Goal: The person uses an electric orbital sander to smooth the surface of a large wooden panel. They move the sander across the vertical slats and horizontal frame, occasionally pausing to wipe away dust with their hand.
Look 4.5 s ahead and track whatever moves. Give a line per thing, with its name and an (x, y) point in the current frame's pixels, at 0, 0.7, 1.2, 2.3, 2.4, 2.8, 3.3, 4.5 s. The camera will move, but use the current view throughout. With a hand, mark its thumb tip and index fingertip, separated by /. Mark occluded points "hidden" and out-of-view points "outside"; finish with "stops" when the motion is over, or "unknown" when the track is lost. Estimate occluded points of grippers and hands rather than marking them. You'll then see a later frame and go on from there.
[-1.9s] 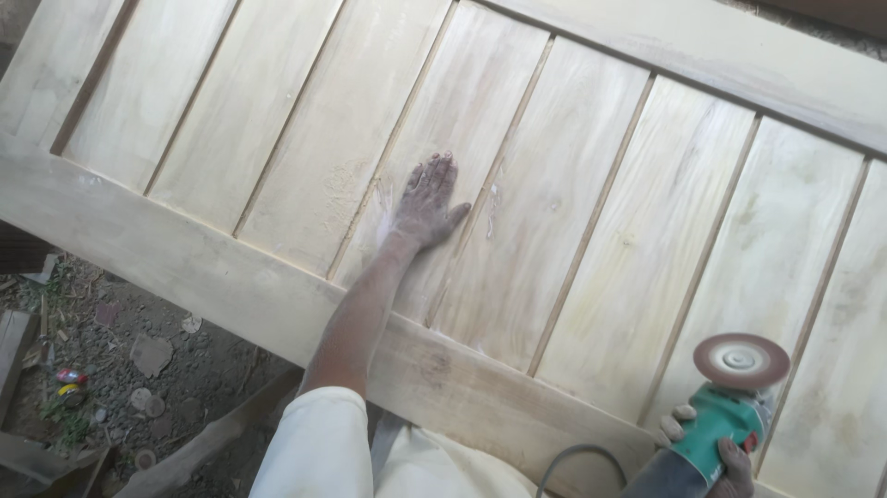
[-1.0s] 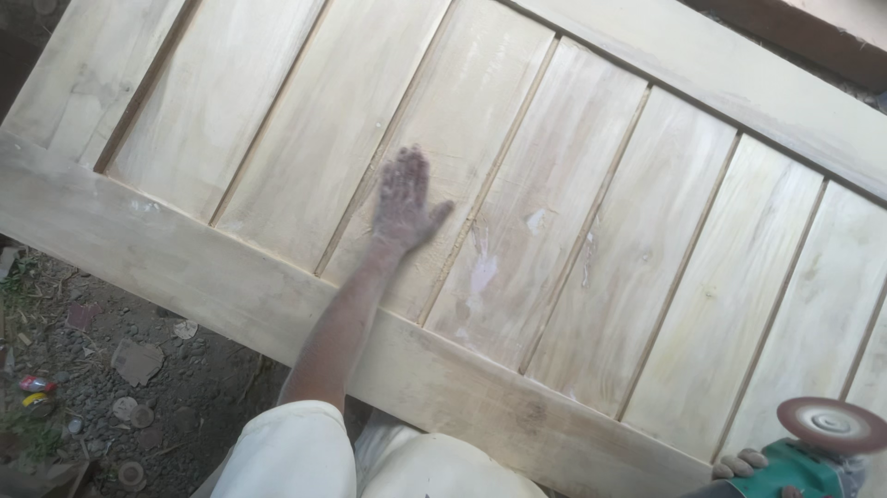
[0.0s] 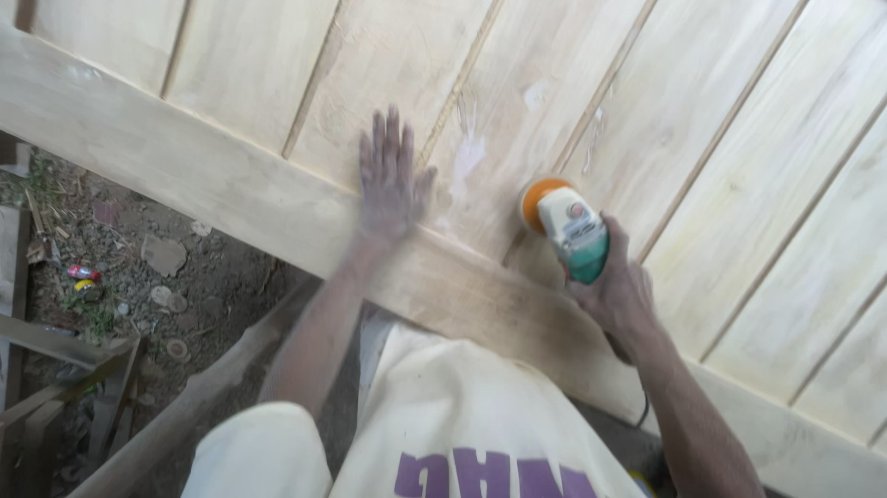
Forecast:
green and white electric sander with orange disc: (583, 249) (541, 279) (507, 273) (574, 305) (573, 304) (511, 274) (512, 249) (590, 121)
left hand: (433, 169)/(409, 123) (552, 296)/(551, 293) (510, 284)/(519, 280) (583, 327)/(576, 319) (580, 327)/(575, 320) (516, 292)/(518, 285) (520, 259)/(521, 258) (600, 131)/(581, 147)
right hand: (567, 286)/(609, 224) (533, 320)/(567, 254) (504, 309)/(530, 239) (565, 339)/(600, 279) (564, 339)/(598, 277) (509, 311)/(533, 243) (512, 282)/(536, 215) (566, 154)/(619, 95)

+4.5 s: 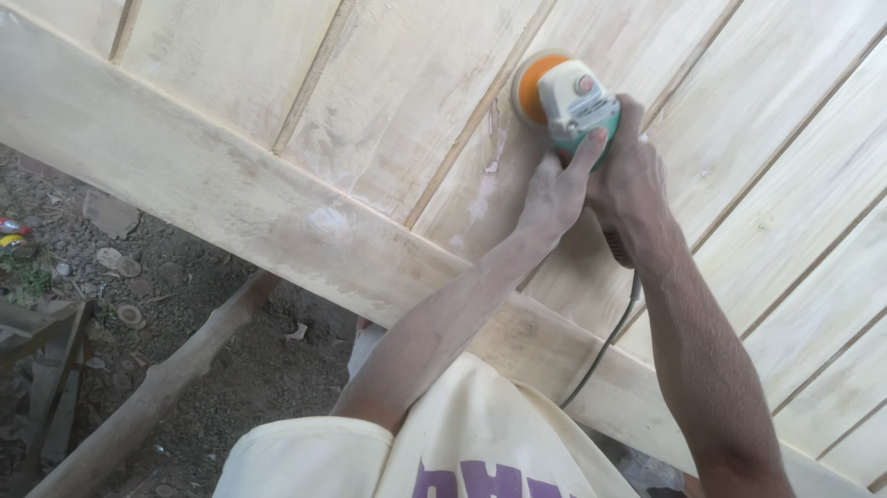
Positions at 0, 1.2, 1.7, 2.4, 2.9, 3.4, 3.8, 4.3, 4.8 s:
green and white electric sander with orange disc: (588, 122) (540, 188) (641, 38) (544, 136) outside outside outside outside outside
left hand: (598, 135)/(573, 148) (548, 200)/(552, 202) (660, 41)/(613, 77) (558, 139)/(559, 137) outside outside outside outside outside
right hand: (559, 157)/(622, 97) (540, 228)/(568, 157) (609, 70)/(682, 4) (555, 167)/(579, 94) (634, 18)/outside outside outside outside outside

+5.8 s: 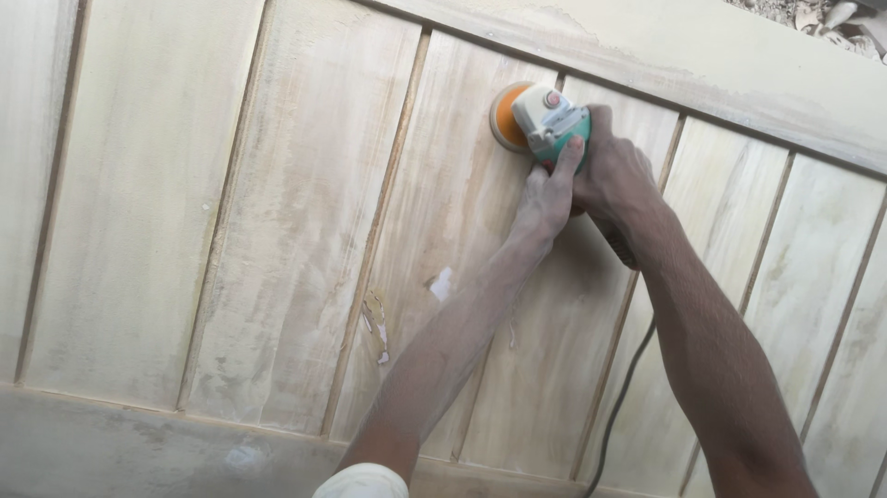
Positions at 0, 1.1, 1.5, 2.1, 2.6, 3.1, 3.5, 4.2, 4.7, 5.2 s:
green and white electric sander with orange disc: (560, 136) (554, 120) (540, 171) (508, 115) (564, 105) (511, 175) (469, 296) (579, 141) (521, 336) (536, 329)
left hand: (576, 138)/(553, 159) (568, 129)/(559, 154) (554, 184)/(539, 195) (520, 121)/(514, 142) (576, 112)/(555, 140) (521, 188)/(511, 196) (482, 311)/(490, 310) (593, 142)/(568, 170) (536, 361)/(538, 359) (549, 349)/(552, 342)
right hand: (551, 173)/(591, 121) (543, 159)/(582, 104) (529, 211)/(570, 156) (505, 140)/(535, 99) (554, 140)/(593, 94) (502, 207)/(537, 153) (484, 322)/(488, 265) (560, 166)/(605, 124) (528, 369)/(543, 311) (543, 354)/(555, 298)

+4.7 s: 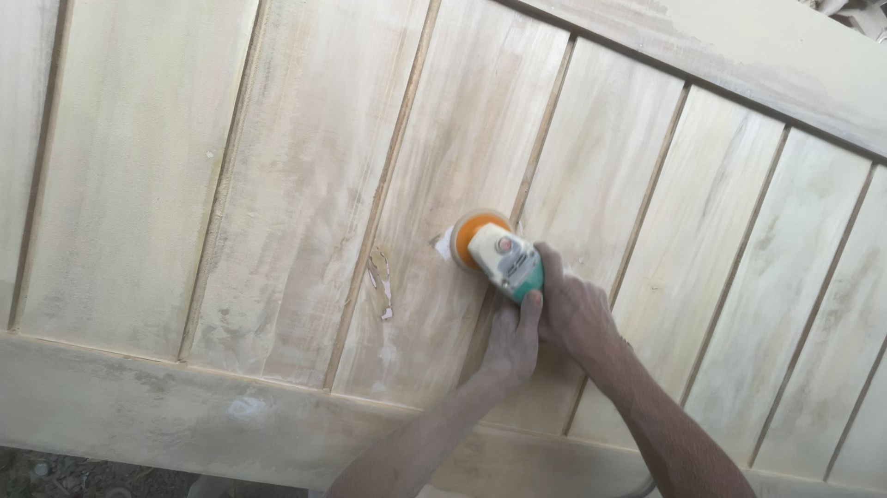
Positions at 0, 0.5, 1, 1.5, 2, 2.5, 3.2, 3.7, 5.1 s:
green and white electric sander with orange disc: (520, 273) (536, 265) (591, 114) (601, 71) (590, 66) (527, 217) (581, 67) (542, 137) (543, 218)
left hand: (535, 294)/(534, 298) (550, 282)/(549, 280) (608, 126)/(585, 149) (617, 75)/(584, 107) (607, 66)/(580, 104) (547, 231)/(546, 245) (597, 72)/(572, 105) (558, 149)/(538, 171) (561, 229)/(545, 241)
right hand: (526, 303)/(544, 248) (541, 290)/(557, 235) (578, 147)/(619, 93) (582, 103)/(629, 53) (575, 100)/(620, 48) (538, 248)/(553, 189) (565, 106)/(611, 53) (540, 171)/(573, 122) (541, 246)/(569, 200)

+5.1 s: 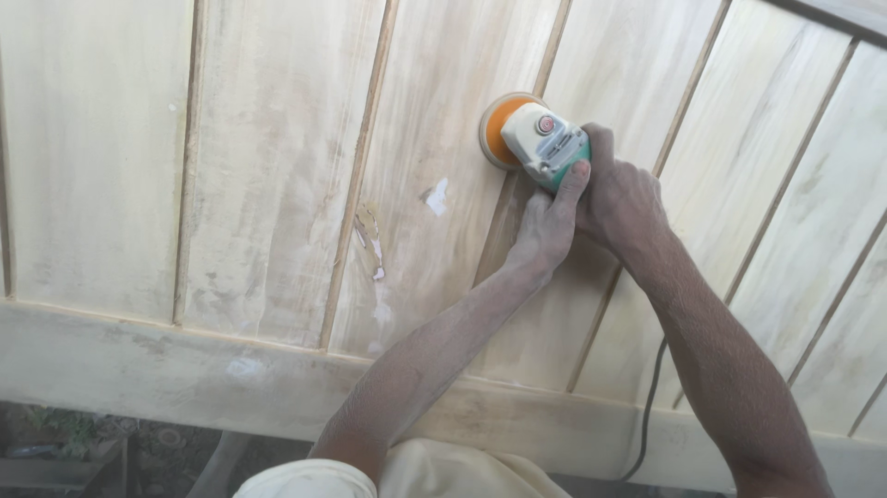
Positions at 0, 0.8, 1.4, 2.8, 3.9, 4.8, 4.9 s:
green and white electric sander with orange disc: (561, 158) (611, 15) (511, 303) (404, 353) (464, 362) (531, 185) (544, 159)
left hand: (579, 170)/(564, 183) (635, 7)/(598, 63) (526, 329)/(527, 330) (418, 369)/(432, 371) (482, 384)/(492, 359) (552, 202)/(544, 204) (562, 175)/(550, 182)
right hand: (557, 190)/(593, 136) (593, 53)/outside (508, 336)/(533, 278) (422, 399)/(431, 337) (484, 402)/(486, 337) (534, 217)/(560, 161) (538, 189)/(571, 136)

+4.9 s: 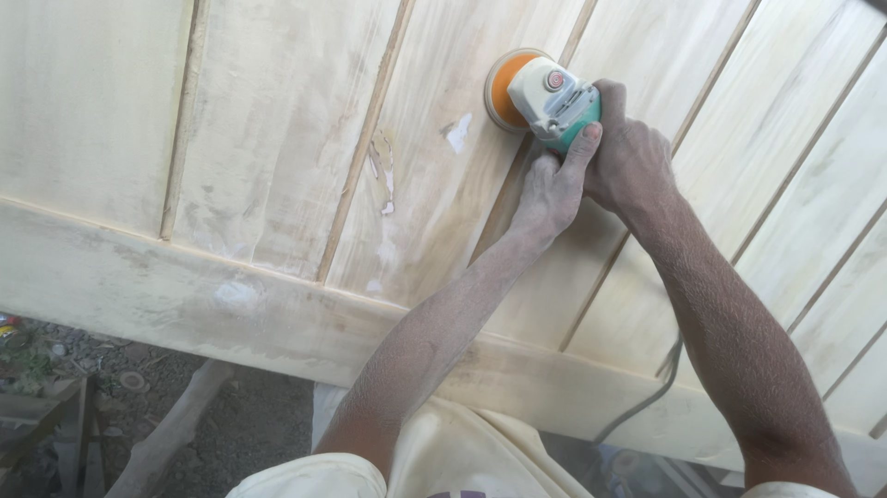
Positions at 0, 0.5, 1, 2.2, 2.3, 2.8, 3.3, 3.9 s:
green and white electric sander with orange disc: (570, 116) outside outside (477, 317) (489, 290) (463, 339) (534, 205) outside
left hand: (591, 130)/(569, 145) outside/(614, 48) outside (494, 339)/(508, 325) (506, 312)/(517, 301) (482, 357)/(498, 344) (551, 227)/(560, 223) outside/(615, 18)
right hand: (559, 148)/(600, 94) (616, 27)/outside outside (490, 349)/(499, 287) (501, 325)/(514, 262) (478, 368)/(485, 299) (536, 243)/(561, 181) (613, 1)/outside

